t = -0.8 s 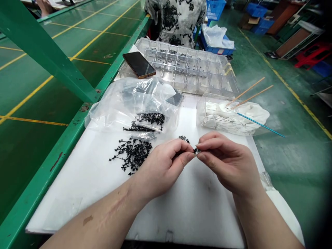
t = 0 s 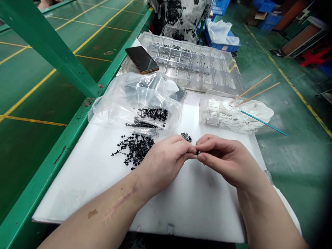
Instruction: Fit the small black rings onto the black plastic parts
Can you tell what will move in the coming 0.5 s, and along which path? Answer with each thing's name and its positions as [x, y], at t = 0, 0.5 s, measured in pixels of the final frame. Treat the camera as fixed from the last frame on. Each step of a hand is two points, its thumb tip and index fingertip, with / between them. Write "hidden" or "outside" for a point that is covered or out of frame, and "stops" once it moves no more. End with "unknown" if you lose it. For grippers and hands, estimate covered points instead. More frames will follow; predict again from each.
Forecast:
black plastic stem: [197, 153] [210, 145]
left hand: [193, 152]/[197, 158] [189, 140]/[186, 141]
right hand: [196, 157]/[196, 155] [220, 148]/[225, 150]

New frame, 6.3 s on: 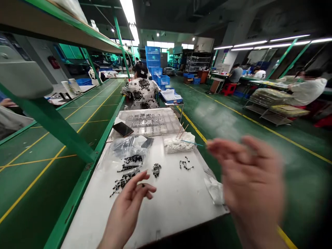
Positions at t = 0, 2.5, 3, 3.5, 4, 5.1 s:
thin blue-handled brush: [192, 143] [188, 138] [172, 153] [171, 155] [185, 139] [177, 141]
black plastic stem: [143, 185] hidden [150, 164] [151, 164] [152, 167] [150, 164]
right hand: [223, 160]/[231, 141] [195, 138]/[199, 142] [184, 146]/[184, 150] [181, 148]/[181, 151] [192, 140]/[197, 142] [162, 167]/[160, 168]

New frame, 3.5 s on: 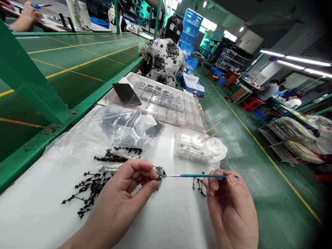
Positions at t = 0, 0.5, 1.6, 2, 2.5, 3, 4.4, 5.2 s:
thin blue-handled brush: [200, 176] [225, 153] [221, 155] stops
black plastic stem: [158, 178] [157, 181] [156, 176] [164, 184] [168, 187] [167, 190] [159, 180] [157, 179]
small black ring: hidden hidden [164, 176] [174, 182] [169, 186] [168, 190] hidden hidden
left hand: [154, 178]/[150, 171] [153, 180]/[144, 170] [154, 176]/[146, 169] [159, 184]/[159, 179] [162, 187]/[164, 183] [159, 189]/[169, 190] [158, 180]/[156, 192] unknown
right hand: [227, 173]/[223, 177] [246, 163]/[244, 167] [169, 178]/[167, 181] [176, 185]/[174, 182] [168, 191]/[168, 186] [166, 194]/[168, 194] [203, 174]/[203, 171] [239, 162]/[236, 164]

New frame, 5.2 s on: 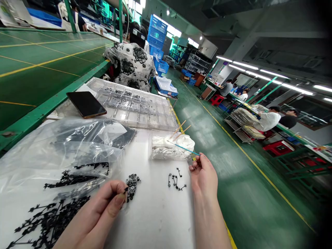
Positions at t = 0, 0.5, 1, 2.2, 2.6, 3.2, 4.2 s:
thin blue-handled brush: [186, 149] [165, 168] [160, 175] [164, 174] [183, 159] [189, 151] [191, 152]
right hand: [200, 153]/[200, 155] [192, 162]/[189, 162] [187, 164]/[184, 165] [187, 163]/[185, 165] [199, 157]/[198, 158] [205, 153]/[207, 156] [145, 186]/[145, 187]

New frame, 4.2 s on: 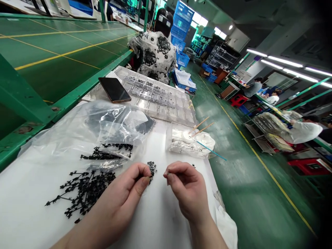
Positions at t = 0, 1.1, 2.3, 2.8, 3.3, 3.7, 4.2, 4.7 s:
black plastic stem: [150, 176] [157, 187] hidden hidden hidden hidden hidden hidden
black plastic stem: hidden hidden hidden hidden hidden [82, 179] [172, 169] [167, 176]
small black ring: [167, 174] [158, 186] hidden hidden hidden hidden hidden hidden
left hand: [148, 174]/[149, 186] [149, 182]/[153, 196] [83, 199]/[89, 188] [105, 195]/[108, 185] [98, 198]/[98, 189] [89, 182]/[85, 166] [180, 167]/[170, 164] [173, 175]/[173, 172]
right hand: [167, 174]/[167, 175] [156, 189]/[156, 187] [190, 161]/[194, 171] [187, 160]/[190, 172] [186, 161]/[187, 172] [183, 161]/[186, 173] [171, 180]/[168, 177] [166, 176]/[166, 169]

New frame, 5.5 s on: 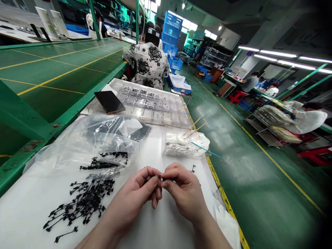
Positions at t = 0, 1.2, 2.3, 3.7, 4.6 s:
thin blue-handled brush: [206, 150] [206, 150] [206, 150] [203, 147] [186, 167]
black plastic stem: [160, 179] [163, 183] [164, 189] [156, 176] [150, 174]
left hand: [162, 175]/[162, 180] [163, 181]/[162, 190] [164, 181]/[163, 191] [158, 174]/[154, 182] [145, 175]/[148, 183]
right hand: [161, 181]/[161, 178] [163, 186]/[161, 181] [165, 185]/[166, 186] [217, 148]/[215, 152] [208, 160]/[207, 161]

